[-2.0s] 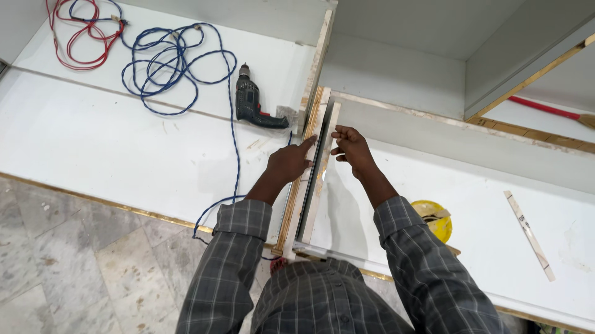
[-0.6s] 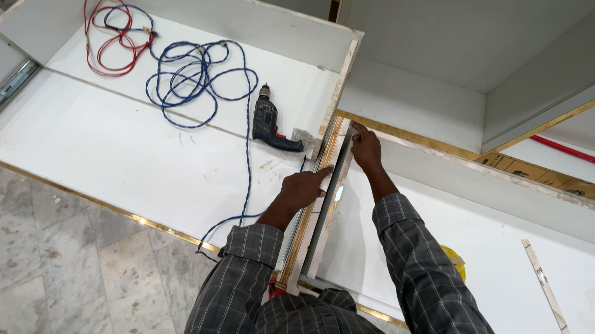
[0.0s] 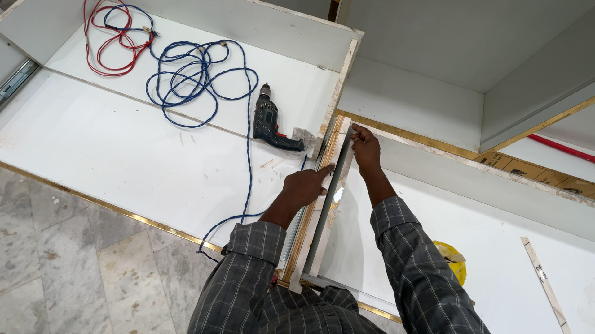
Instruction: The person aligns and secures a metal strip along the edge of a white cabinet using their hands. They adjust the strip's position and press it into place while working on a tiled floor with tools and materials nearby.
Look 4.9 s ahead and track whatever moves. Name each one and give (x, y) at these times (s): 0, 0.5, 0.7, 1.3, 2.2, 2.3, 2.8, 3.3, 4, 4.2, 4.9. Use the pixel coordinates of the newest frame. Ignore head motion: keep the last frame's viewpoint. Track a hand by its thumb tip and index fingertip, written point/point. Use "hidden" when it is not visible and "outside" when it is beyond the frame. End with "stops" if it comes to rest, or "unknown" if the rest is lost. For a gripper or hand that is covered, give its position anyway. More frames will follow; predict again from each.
long white marbled edging strip: (322, 202) (322, 200) (323, 199) (326, 205) (321, 226) (320, 228) (307, 231) (308, 232) (317, 227) stops
left hand: (326, 193)/(333, 165) (327, 194)/(334, 165) (327, 195)/(335, 165) (330, 200)/(336, 173) (292, 302)/(299, 271) (289, 305)/(297, 274) (281, 302)/(289, 270) (277, 308)/(286, 286) (287, 303)/(285, 268) (291, 303)/(289, 264) (291, 307)/(287, 268)
right hand: (355, 140)/(352, 127) (350, 166)/(343, 156) (346, 189)/(339, 177) (331, 254)/(322, 236) (310, 318)/(299, 302) (309, 315)/(301, 302) (302, 301)/(293, 296) (294, 328)/(295, 305) (298, 313)/(302, 304) (300, 306)/(302, 300) (300, 307)/(300, 300)

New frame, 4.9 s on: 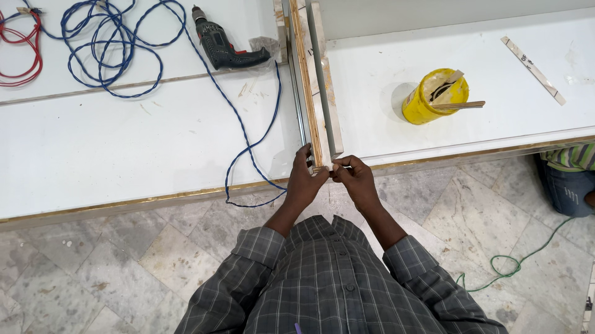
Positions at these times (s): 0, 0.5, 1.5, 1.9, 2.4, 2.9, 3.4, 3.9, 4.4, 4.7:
left hand: (328, 169)/(308, 145) (327, 170)/(324, 156) (324, 173)/(325, 158) (324, 173)/(324, 159) (323, 173)/(324, 160) (322, 173)/(324, 158) (319, 177)/(325, 157) (321, 177)/(325, 157) (330, 175)/(324, 158) (332, 171)/(325, 160)
right hand: (336, 166)/(333, 163) (330, 170)/(332, 159) (330, 169)/(333, 165) (330, 170)/(331, 165) (330, 171)/(332, 166) (332, 169)/(332, 165) (333, 168)/(334, 161) (332, 168)/(334, 161) (348, 170)/(344, 171) (353, 180)/(348, 182)

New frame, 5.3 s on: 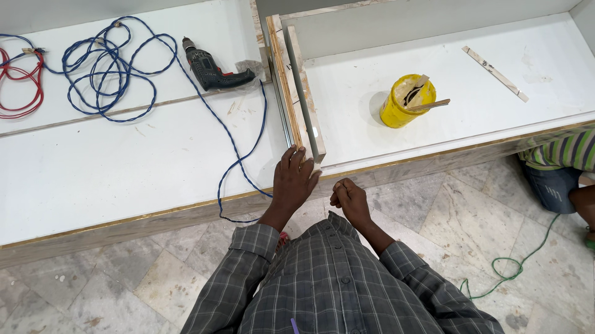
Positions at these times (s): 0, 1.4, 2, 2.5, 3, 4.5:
long white marbled edging strip: (296, 94) (296, 100) (293, 109) (290, 93) (295, 77) (297, 68)
left hand: (319, 174)/(311, 161) (307, 182)/(312, 168) (295, 127)/(295, 111) (278, 64)/(280, 56) (282, 25)/(280, 20) (283, 23)/(273, 18)
right hand: (339, 183)/(335, 192) (340, 184)/(335, 179) (332, 143)/(333, 148) (292, 94)/(295, 88) (290, 68)/(295, 60) (295, 71)/(300, 61)

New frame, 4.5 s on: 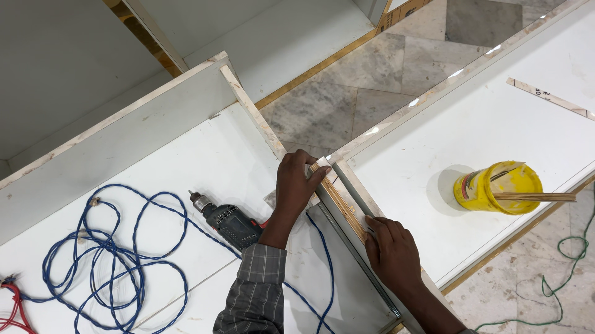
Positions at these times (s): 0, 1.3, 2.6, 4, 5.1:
left hand: (329, 169)/(312, 164) (358, 203)/(344, 156) (359, 207)/(346, 176) (328, 204)/(334, 184) (332, 222)/(338, 199)
right hand: (368, 236)/(370, 220) (382, 224)/(383, 211) (389, 225)/(389, 211) (367, 233)/(370, 231) (368, 238)/(359, 220)

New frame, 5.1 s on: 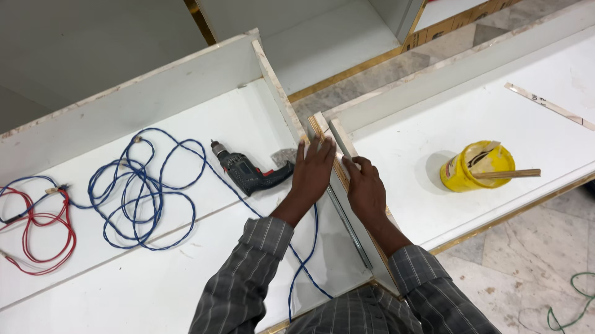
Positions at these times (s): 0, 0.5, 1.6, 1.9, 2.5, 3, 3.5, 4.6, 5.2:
long white marbled edging strip: (359, 186) (358, 187) (358, 187) (358, 187) (359, 187) (362, 188) (364, 190) (369, 195) (366, 202)
left hand: (324, 163)/(331, 142) (320, 137)/(325, 118) (320, 148)/(330, 127) (319, 137)/(323, 117) (326, 163)/(338, 145) (320, 135)/(327, 116) (341, 174)/(348, 156) (372, 236)/(381, 219) (349, 184)/(349, 170)
right hand: (354, 177)/(346, 159) (355, 183)/(345, 163) (354, 181)/(346, 162) (354, 180)/(347, 161) (355, 179)/(351, 162) (357, 179)/(353, 163) (364, 172)/(367, 157) (378, 201)/(377, 194) (381, 220)/(377, 207)

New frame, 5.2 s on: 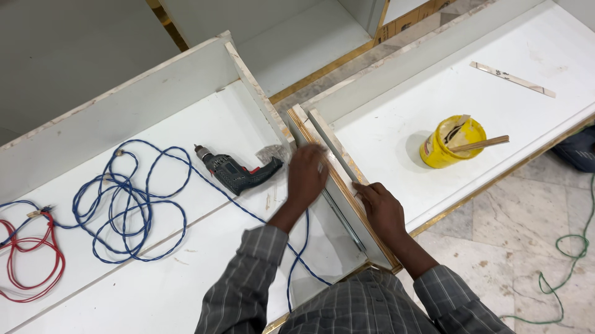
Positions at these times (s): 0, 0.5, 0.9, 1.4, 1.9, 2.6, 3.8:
left hand: (326, 167)/(324, 153) (294, 113)/(289, 109) (293, 110)/(290, 111) (298, 115)/(293, 107) (304, 126)/(294, 108) (306, 125)/(295, 105) (313, 121)/(291, 102)

